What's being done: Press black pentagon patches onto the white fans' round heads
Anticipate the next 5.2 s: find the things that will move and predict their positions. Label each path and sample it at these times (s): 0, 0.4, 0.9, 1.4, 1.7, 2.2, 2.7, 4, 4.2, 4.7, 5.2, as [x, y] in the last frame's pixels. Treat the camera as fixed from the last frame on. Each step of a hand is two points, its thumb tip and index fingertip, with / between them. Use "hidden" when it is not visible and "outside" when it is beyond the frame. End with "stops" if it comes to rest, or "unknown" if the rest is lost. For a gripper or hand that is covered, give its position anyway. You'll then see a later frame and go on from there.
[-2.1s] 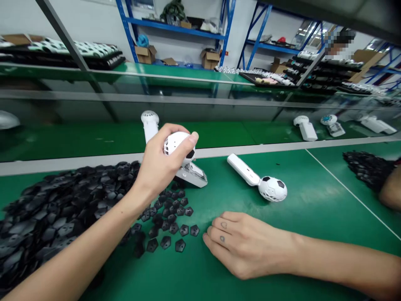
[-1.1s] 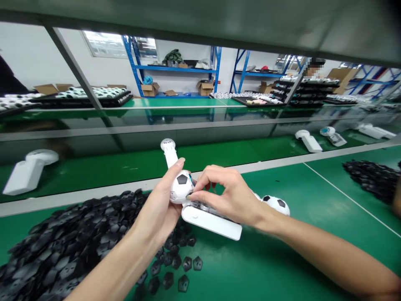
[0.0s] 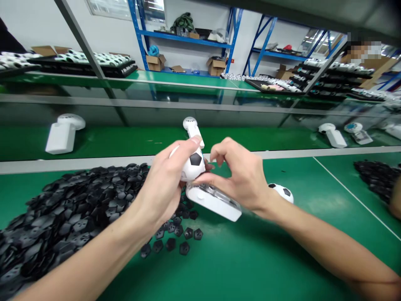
white handheld fan with round head: [202, 182] [203, 165] [197, 164] [205, 146] [211, 143] [205, 144] [203, 145] [215, 149] [215, 148] [210, 150] [204, 148]
black pentagon patch: [198, 234] [200, 233] [210, 207] [229, 155] [222, 159] [214, 164] hidden [218, 171] [221, 171] [215, 169] [209, 168]
left hand: [206, 136]/[199, 154] [230, 154]/[216, 156] [213, 141]/[196, 165] [221, 161]/[209, 145] [215, 150]/[212, 138] [228, 161]/[206, 141] [225, 169]/[206, 145] [205, 139]/[218, 143] [209, 145]/[216, 143] [210, 143]/[216, 146] [206, 144]/[209, 144]
right hand: [190, 177]/[209, 165] [205, 240]/[209, 240] [208, 234]/[205, 243] [225, 155]/[236, 159] [217, 154]/[227, 158] [215, 166]/[217, 170] [219, 177]/[213, 151] [206, 187]/[199, 137] [206, 190]/[199, 140] [204, 180]/[197, 144] [198, 177]/[201, 151]

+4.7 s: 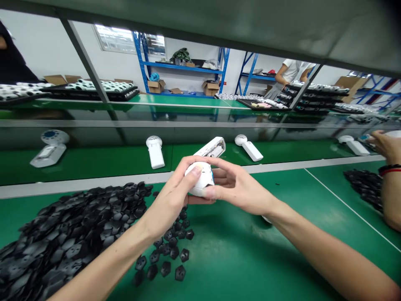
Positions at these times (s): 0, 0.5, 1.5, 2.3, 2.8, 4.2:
white handheld fan with round head: [204, 169] [199, 167] [173, 147] [193, 159] [187, 160] [166, 148]
black pentagon patch: [208, 186] [203, 185] [176, 169] hidden hidden hidden
left hand: [203, 164]/[209, 165] [200, 164]/[204, 163] [170, 144]/[170, 146] [189, 170]/[194, 167] [201, 176]/[189, 172] [173, 152]/[170, 144]
right hand: [198, 197]/[193, 163] [194, 195]/[197, 169] [197, 213]/[192, 202] [196, 184]/[208, 184] [200, 187]/[195, 179] [190, 209]/[193, 215]

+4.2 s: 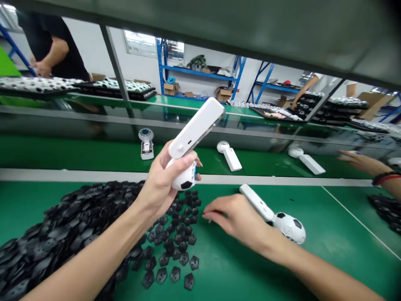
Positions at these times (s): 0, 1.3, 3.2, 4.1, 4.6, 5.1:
white handheld fan with round head: [191, 149] [258, 207] [157, 145] [170, 148] stops
white handheld fan with round head: hidden hidden [12, 135] [25, 134] hidden hidden
left hand: [200, 154]/[194, 145] [252, 222]/[240, 191] [158, 145]/[151, 144] [64, 127]/[53, 121] unknown

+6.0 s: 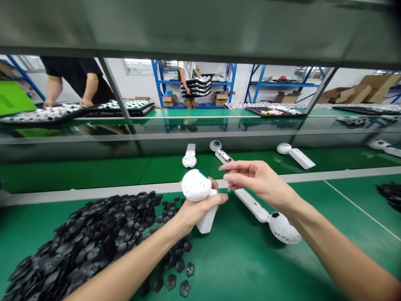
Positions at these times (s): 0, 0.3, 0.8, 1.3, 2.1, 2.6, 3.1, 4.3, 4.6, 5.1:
white handheld fan with round head: [201, 198] [203, 200] [208, 207] [212, 205] [200, 198] [200, 208] [197, 209] [192, 193] [184, 190] [194, 198]
black pentagon patch: hidden [222, 175] [236, 182] [236, 177] [218, 179] [214, 189] [219, 206] [212, 180] [196, 176] [197, 210]
black pentagon patch: hidden hidden hidden hidden hidden hidden hidden [193, 272] [198, 251] [211, 198]
left hand: [227, 197]/[217, 194] [234, 198]/[220, 190] [242, 213]/[226, 198] [239, 209]/[219, 181] [191, 169]/[211, 185] [193, 175]/[206, 197] [218, 191]/[208, 201] [205, 175]/[207, 176] [194, 166]/[195, 168] [201, 174]/[207, 191]
right hand: [222, 175]/[218, 173] [221, 174]/[217, 180] [242, 186]/[231, 189] [241, 178]/[231, 181] [214, 179]/[222, 183] [208, 190]/[220, 193] [208, 219]/[228, 203] [197, 277]/[197, 272] [192, 268]/[199, 279] [204, 204]/[215, 201]

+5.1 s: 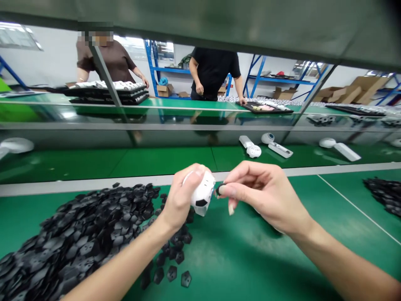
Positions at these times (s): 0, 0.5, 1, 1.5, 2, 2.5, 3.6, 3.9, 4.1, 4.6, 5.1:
white handheld fan with round head: [200, 191] [193, 199] [193, 201] [196, 209] [197, 208] [199, 181] [208, 211] [208, 214] [210, 215] [210, 217] [207, 220]
black pentagon patch: [219, 191] [215, 203] [213, 207] [217, 207] [220, 207] [199, 166] [195, 170] [196, 172] [196, 172] [198, 175] hidden
left hand: [206, 165]/[211, 183] [194, 194]/[204, 181] [195, 199]/[208, 182] [214, 209]/[221, 195] [216, 201]/[218, 202] [196, 139]/[195, 154] [204, 161]/[201, 169] [206, 163]/[203, 171] [206, 163]/[203, 171] [207, 165]/[204, 174] [212, 177]/[209, 182]
right hand: [213, 196]/[223, 193] [210, 216]/[224, 208] [211, 220]/[223, 212] [220, 238]/[226, 206] [206, 228]/[225, 197] [194, 235]/[192, 236] [206, 185]/[206, 184] [204, 188]/[205, 185] [205, 188]/[204, 186] [199, 193]/[208, 194] [197, 204]/[218, 191]

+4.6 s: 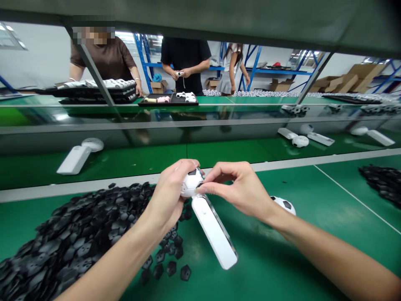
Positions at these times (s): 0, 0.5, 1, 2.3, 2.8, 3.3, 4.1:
white handheld fan with round head: [206, 212] [202, 216] [179, 183] [201, 186] [198, 183] [194, 153] [183, 148]
black pentagon patch: hidden hidden hidden hidden [223, 155] [206, 170] hidden
left hand: [200, 161]/[198, 171] [206, 173]/[204, 178] [186, 145]/[184, 151] [216, 169]/[212, 169] [208, 173]/[203, 179] [192, 157]/[198, 156] [199, 167]/[192, 165]
right hand: [193, 190]/[202, 190] [191, 201]/[213, 186] [196, 181]/[204, 179] [216, 165]/[216, 163] [220, 152]/[219, 154] [200, 173]/[212, 175] [209, 163]/[209, 163]

